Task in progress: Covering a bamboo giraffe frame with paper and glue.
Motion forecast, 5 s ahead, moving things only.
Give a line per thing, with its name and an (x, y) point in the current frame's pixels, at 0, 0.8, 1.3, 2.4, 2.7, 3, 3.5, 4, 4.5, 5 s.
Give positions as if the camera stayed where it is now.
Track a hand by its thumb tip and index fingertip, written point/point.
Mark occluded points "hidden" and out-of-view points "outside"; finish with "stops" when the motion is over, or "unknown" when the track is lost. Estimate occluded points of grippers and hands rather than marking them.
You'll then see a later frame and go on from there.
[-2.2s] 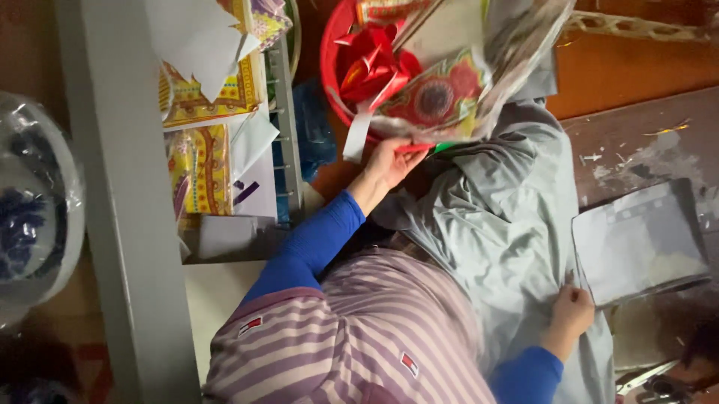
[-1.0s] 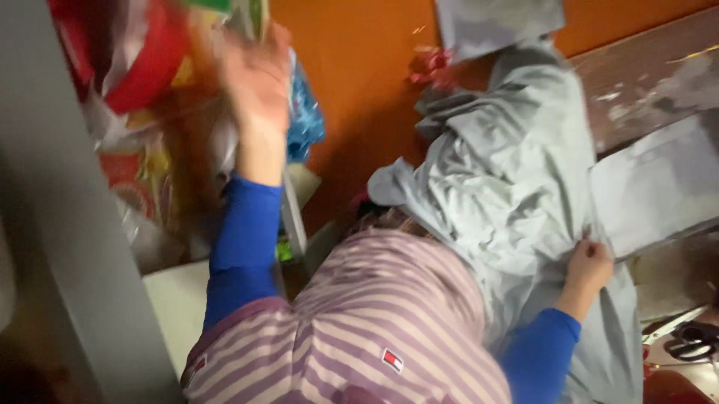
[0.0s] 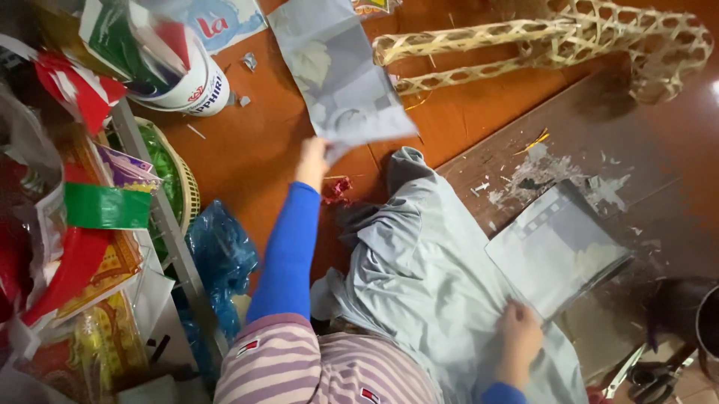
long grey patterned paper sheet: (337, 70) (293, 123) (338, 146) stops
grey patterned paper piece: (556, 247) (556, 247) (556, 247) (572, 272) (574, 270) (574, 269) (584, 279) (538, 302) (554, 347) (554, 329)
left hand: (330, 136)/(333, 134) (272, 187)/(263, 171) (421, 197)/(427, 189) (512, 251)/(517, 250) (510, 248)/(518, 247) (513, 253)/(518, 245) (501, 259)/(507, 255) (508, 270)/(520, 265) (535, 289)/(553, 284) (500, 285)/(508, 282)
right hand: (510, 305)/(515, 307) (498, 307)/(499, 313) outside (516, 277)/(517, 282) (517, 279)/(524, 265) (512, 274)/(517, 278) (569, 304)/(589, 302) (501, 310)/(518, 299) (589, 383)/(589, 373) (580, 386)/(592, 374)

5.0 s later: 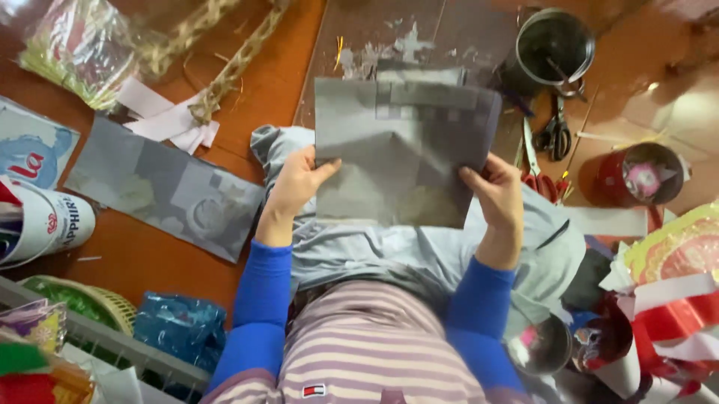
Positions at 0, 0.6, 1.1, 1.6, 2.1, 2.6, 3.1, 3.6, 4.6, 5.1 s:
grey patterned paper piece: (402, 151) (406, 212) (409, 157) (396, 137) (391, 147) (383, 150) (386, 103) (417, 165) (412, 168) (396, 175)
red-handled scissors: (535, 171) (535, 171) (535, 171) (535, 171) (527, 170) (532, 160) (469, 212) (456, 245) (442, 229) (399, 193)
left hand: (340, 163)/(347, 155) (310, 209)/(334, 185) (377, 175)/(384, 165) (366, 157)/(364, 139) (367, 169)/(370, 164) (364, 172)/(366, 170) (369, 151)/(373, 141) (378, 191)/(379, 186) (404, 212)/(410, 203) (377, 191)/(380, 189)
right hand: (463, 168)/(463, 152) (480, 189)/(470, 187) (469, 156)/(449, 138) (408, 148)/(404, 135) (517, 179)/(518, 185) (533, 174)/(547, 170) (452, 229)/(453, 215) (438, 268)/(440, 235) (427, 245)/(423, 223) (387, 216)/(390, 238)

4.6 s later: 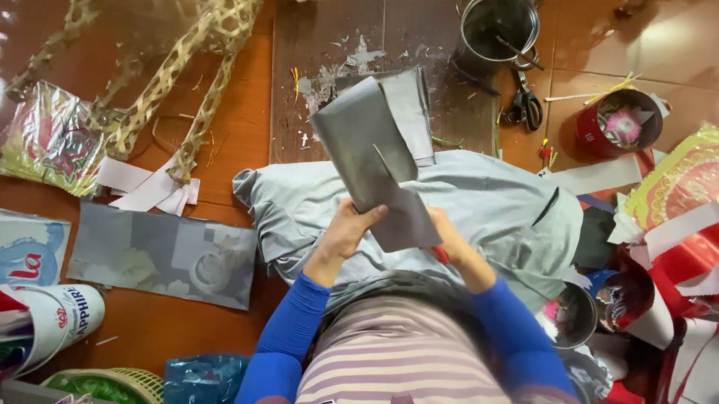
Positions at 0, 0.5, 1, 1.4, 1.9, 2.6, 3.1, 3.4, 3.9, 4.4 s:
grey patterned paper piece: (373, 163) (364, 170) (228, 191) (214, 186) (327, 137) (356, 159) (352, 160) (364, 172) (354, 165) (339, 160)
red-handled scissors: (413, 213) (366, 188) (218, 231) (391, 173) (525, 128) stops
left hand: (381, 206)/(385, 197) (349, 192)/(352, 190) (241, 216)/(240, 210) (223, 211)/(223, 204) (323, 176)/(322, 161) (353, 188)/(364, 174) (278, 177)/(308, 165) (321, 176)/(329, 176) (311, 180)/(321, 176) (318, 186)/(323, 173)
right hand: (409, 233)/(401, 214) (366, 214)/(374, 234) (244, 226)/(252, 234) (348, 134)/(352, 129) unknown

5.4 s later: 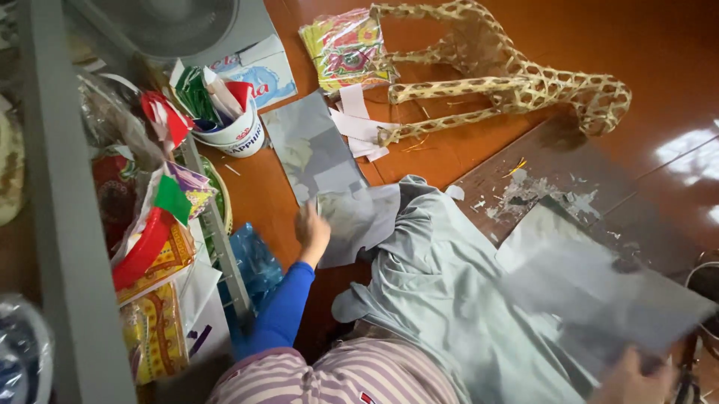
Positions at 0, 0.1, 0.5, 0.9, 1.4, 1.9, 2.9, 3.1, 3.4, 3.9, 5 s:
grey patterned paper piece: (607, 297) (633, 306) (568, 308) (535, 280) (532, 284) (537, 285) (540, 283) (543, 281) (544, 282) (547, 280) (533, 281)
glue brush stick: (706, 353) (706, 353) (706, 353) (706, 353) outside outside (606, 362) (600, 373) (602, 349) (598, 326) outside
left hand: (329, 216)/(318, 202) (364, 209)/(359, 195) (503, 274)/(495, 277) (501, 265)/(500, 266) (495, 272)/(504, 261) (495, 269)/(503, 261) (494, 262)/(500, 256) (494, 261)/(501, 256) (494, 262)/(501, 256) (494, 262)/(500, 257) (487, 262)/(491, 256)
right hand: (627, 344)/(644, 341) (649, 349)/(665, 353) (470, 305)/(493, 288) (637, 380)/(646, 368) (702, 403)/(699, 403) outside/(666, 386) outside/(537, 384) outside/(535, 392) (523, 383)/(531, 366) (525, 360)/(534, 344) (657, 362)/(668, 353)

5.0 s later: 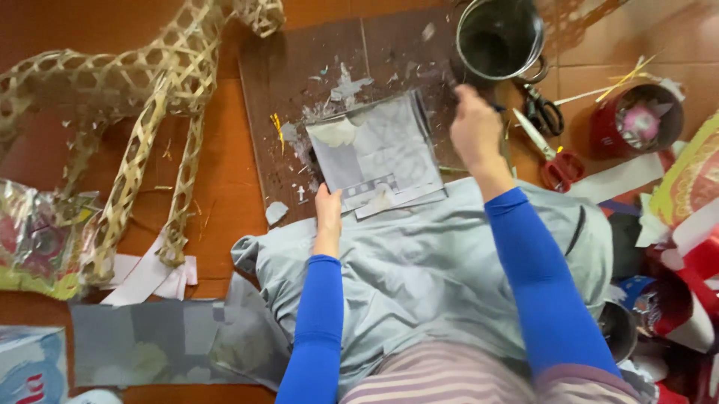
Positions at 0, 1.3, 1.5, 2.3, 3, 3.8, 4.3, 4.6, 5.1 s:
grey patterned paper piece: (373, 154) (373, 150) (376, 151) (372, 152) (375, 157) (371, 160) (358, 163) (364, 186) (427, 169)
glue brush stick: (461, 76) (359, 154) (327, 162) (350, 196) (349, 183) (455, 103) (498, 113) stops
left hand: (339, 189)/(337, 180) (339, 183)/(345, 180) (336, 182)/(343, 180) (332, 186)/(338, 184) (336, 189)/(342, 187) (338, 187)/(344, 187) (337, 193)/(346, 186) (323, 232)/(322, 216) (108, 207)/(86, 195)
right hand: (464, 108)/(461, 93) (393, 182)/(378, 167) (374, 180)/(358, 162) (394, 210)/(384, 197) (394, 199)/(384, 186) (480, 88)/(467, 92) (390, 173)/(366, 182) (403, 175)/(381, 157) (463, 178)/(445, 148)

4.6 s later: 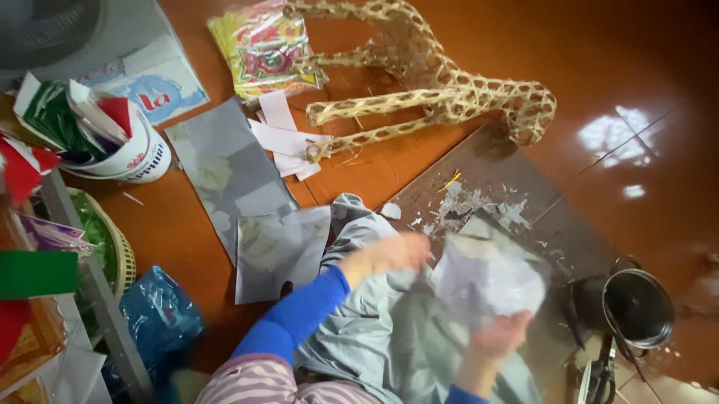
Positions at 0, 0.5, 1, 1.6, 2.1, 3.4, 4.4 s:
grey patterned paper piece: (489, 281) (543, 327) (574, 332) (569, 339) (514, 254) (479, 258) (454, 258)
woven bamboo giraffe frame: (427, 70) (425, 71) (437, 160) (439, 219) (417, 205) (410, 216) (410, 218)
left hand: (412, 264)/(424, 256) (372, 102)/(368, 81) (469, 84)/(463, 75) (487, 167)/(477, 159) (493, 162)/(493, 152) (450, 218)/(448, 216) (483, 226)/(486, 212)
right hand: (530, 311)/(521, 282) (570, 364)/(568, 331) (564, 375)/(553, 341) (542, 365)/(523, 328) (459, 260)/(475, 241) (512, 276)/(522, 260) (461, 266)/(481, 246)

